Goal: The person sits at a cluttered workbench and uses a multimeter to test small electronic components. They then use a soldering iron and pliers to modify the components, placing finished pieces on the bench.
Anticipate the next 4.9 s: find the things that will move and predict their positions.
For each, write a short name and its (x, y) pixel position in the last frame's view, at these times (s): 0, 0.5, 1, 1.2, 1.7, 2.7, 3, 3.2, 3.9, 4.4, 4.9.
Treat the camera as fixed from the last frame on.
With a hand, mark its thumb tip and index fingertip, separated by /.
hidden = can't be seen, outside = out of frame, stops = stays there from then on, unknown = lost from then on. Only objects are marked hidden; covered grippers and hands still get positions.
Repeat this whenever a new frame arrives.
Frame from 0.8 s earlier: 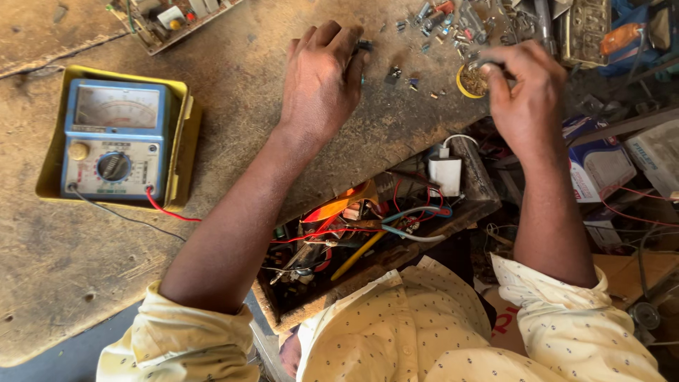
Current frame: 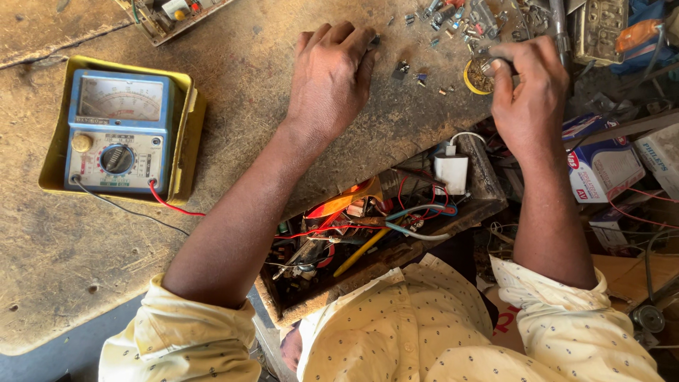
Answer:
soldering iron with gray handle: (559, 21) (559, 21) (559, 21) (559, 21) (579, 54) (501, 143) (494, 145) (490, 145) (495, 151) (484, 150) (479, 151)
small black component with metal legs: (401, 70) (418, 81) (416, 80) (416, 82) (420, 81) (419, 90) (416, 93) (415, 92) (417, 91) (417, 90) (420, 84)
left hand: (371, 54)/(368, 34) (416, 92)/(420, 75) (404, 86)/(418, 77) (404, 88)/(423, 78) (413, 83)/(425, 72) (419, 87)/(427, 75) (416, 92)/(426, 78) (416, 92)/(427, 79) (412, 88)/(424, 76) stops
right hand: (502, 65)/(499, 60) (461, 96)/(464, 90) (468, 92)/(474, 78) (544, 84)/(575, 67) (584, 81)/(592, 78) (545, 155)/(558, 148) (535, 159)/(551, 149) (531, 155)/(548, 144) (535, 161)/(552, 153) (525, 163)/(543, 150) (517, 167)/(533, 153)

